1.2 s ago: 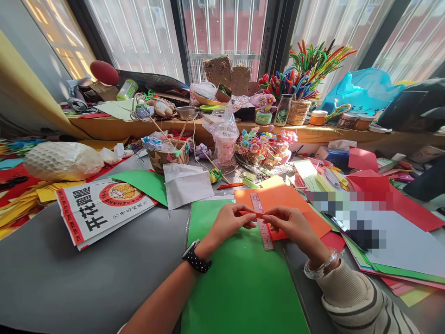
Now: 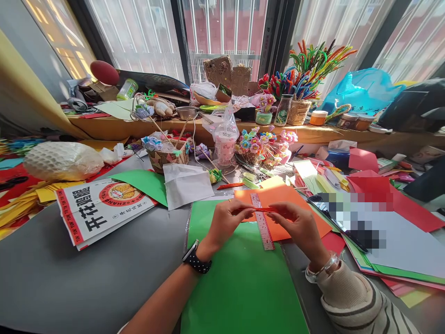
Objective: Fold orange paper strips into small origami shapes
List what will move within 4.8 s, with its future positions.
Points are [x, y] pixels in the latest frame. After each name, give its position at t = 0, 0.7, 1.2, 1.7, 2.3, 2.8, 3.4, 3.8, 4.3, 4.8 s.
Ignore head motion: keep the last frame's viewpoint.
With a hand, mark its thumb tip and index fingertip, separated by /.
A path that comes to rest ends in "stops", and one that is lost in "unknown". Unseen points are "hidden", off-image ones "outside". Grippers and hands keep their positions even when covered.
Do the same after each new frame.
narrow folded orange paper strip: [259, 210] [259, 210] [259, 212] [258, 211] [250, 209] [253, 208] [256, 231] [259, 232] [261, 212] [260, 213]
left hand: [254, 210]/[257, 209] [252, 210]/[256, 211] [255, 208]/[256, 209] [253, 206]/[252, 209] [258, 211]/[258, 213] [258, 212]/[259, 210] [264, 219]/[254, 229] [269, 231]/[248, 235] [257, 211]/[256, 218] [259, 211]/[256, 219]
right hand: [271, 214]/[270, 207] [270, 213]/[270, 212] [267, 216]/[264, 219] [268, 214]/[267, 219] [267, 217]/[262, 220] [264, 215]/[259, 219] [263, 214]/[265, 226] [264, 214]/[269, 224] [272, 208]/[268, 214] [270, 210]/[266, 213]

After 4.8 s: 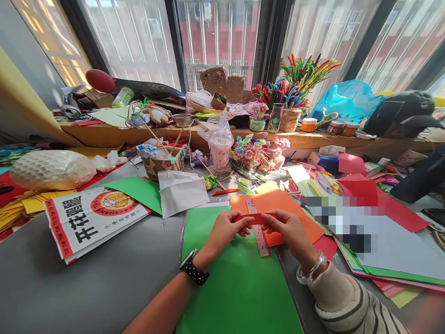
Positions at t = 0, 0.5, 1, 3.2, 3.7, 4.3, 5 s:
narrow folded orange paper strip: [254, 219] [256, 214] [256, 212] [219, 189] stops
orange paper square: [280, 203] [280, 203] [280, 203] [280, 203] [280, 203] [280, 203] [275, 213]
pink ruler: [258, 229] [258, 229] [258, 229] [258, 229] [258, 229] [258, 229] [240, 218]
left hand: [253, 217]/[251, 225] [249, 211]/[249, 220] [245, 207]/[247, 217] unknown
right hand: [264, 215]/[261, 219] [271, 210]/[266, 214] [271, 210]/[269, 218] [276, 207]/[274, 211] [276, 208]/[274, 213] [292, 199]/[287, 198] [286, 207]/[287, 203]

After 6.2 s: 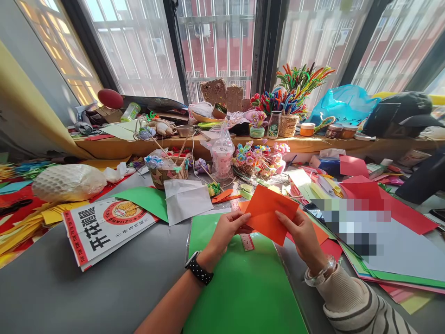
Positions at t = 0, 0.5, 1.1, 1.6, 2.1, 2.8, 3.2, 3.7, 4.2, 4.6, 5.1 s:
orange paper square: [271, 214] [263, 218] [258, 219] [270, 242] [271, 242] [271, 243] [272, 244] [272, 245] [274, 252] stops
left hand: [252, 214]/[254, 218] [250, 214]/[255, 218] [247, 211]/[249, 218] [261, 227]/[263, 237] [262, 228]/[262, 237] [262, 229]/[262, 238] [262, 230]/[263, 237] [262, 230]/[263, 238] [263, 232]/[262, 238] [263, 235]/[262, 243] [260, 228]/[259, 236]
right hand: [279, 214]/[275, 206] [280, 226]/[264, 211] [275, 230]/[262, 211] [268, 222]/[263, 225] [268, 222]/[265, 228] [268, 223]/[265, 228] [268, 223]/[265, 228] [268, 222]/[267, 227] [265, 228]/[268, 236] [265, 227]/[267, 234] [265, 226]/[265, 233]

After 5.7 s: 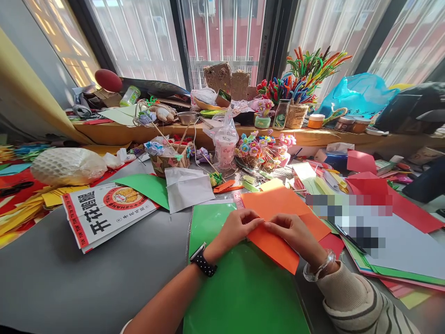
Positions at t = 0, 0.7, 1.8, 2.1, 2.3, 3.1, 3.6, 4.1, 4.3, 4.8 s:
orange paper square: [273, 246] [258, 226] [263, 231] [259, 220] [261, 223] [266, 226] [261, 219] [267, 213] stops
left hand: [263, 219]/[262, 226] [249, 205]/[248, 210] [257, 216]/[257, 221] [250, 208]/[251, 212] [253, 211]/[253, 215] [253, 216]/[254, 218] [258, 220]/[261, 218] [244, 208]/[248, 206] [244, 208]/[248, 205] [248, 210]/[253, 205]
right hand: [265, 224]/[267, 233] [271, 219]/[271, 227] [269, 219]/[265, 225] [280, 208]/[275, 210] [276, 210]/[271, 207] [270, 216]/[267, 221] [266, 217]/[262, 218] [285, 206]/[281, 205] [283, 207]/[279, 200] [275, 213]/[268, 212]

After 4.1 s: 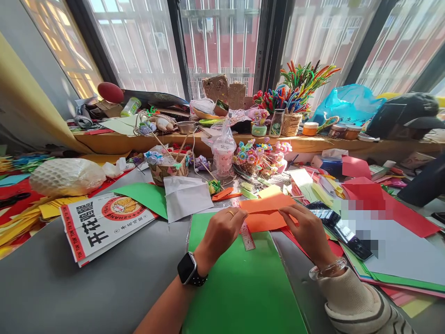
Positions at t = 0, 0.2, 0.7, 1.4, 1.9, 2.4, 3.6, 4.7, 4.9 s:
left hand: [243, 216]/[246, 214] [242, 216]/[247, 213] [246, 218]/[251, 213] [247, 221]/[254, 216] [249, 223]/[256, 217] [252, 225]/[258, 220] [251, 226]/[258, 221] [249, 224]/[257, 217] [246, 222]/[255, 215]
right hand: [283, 213]/[280, 212] [281, 214]/[277, 208] [273, 220]/[266, 220] [288, 212]/[281, 204] [275, 220]/[266, 218] [269, 225]/[261, 221] [270, 223]/[264, 220] [276, 221]/[268, 216] [288, 213]/[282, 208]

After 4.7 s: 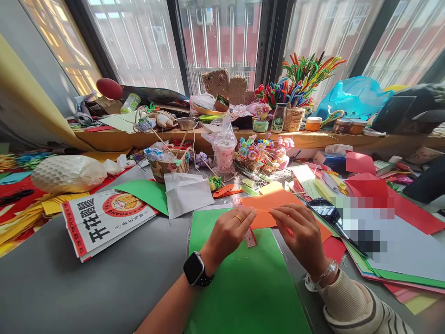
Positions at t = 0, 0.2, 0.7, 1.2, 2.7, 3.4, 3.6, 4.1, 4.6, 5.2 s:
orange paper square: [264, 218] [268, 215] [263, 218] [262, 220] [268, 215] [260, 217] [261, 221] [259, 206] [263, 213] [262, 215]
left hand: [250, 221]/[259, 214] [247, 219]/[256, 212] [248, 219]/[257, 212] [252, 220]/[260, 214] [246, 216]/[254, 212] [243, 212]/[249, 206] [254, 220]/[259, 217] [245, 207]/[247, 209] [251, 213]/[251, 202] [268, 231]/[257, 202]
right hand: [278, 218]/[270, 213] [290, 210]/[284, 204] [276, 217]/[269, 213] [274, 219]/[266, 216] [292, 209]/[287, 204] [276, 218]/[269, 215] [273, 222]/[264, 218] [289, 207]/[283, 206] [269, 217]/[272, 227] [269, 219]/[266, 223]

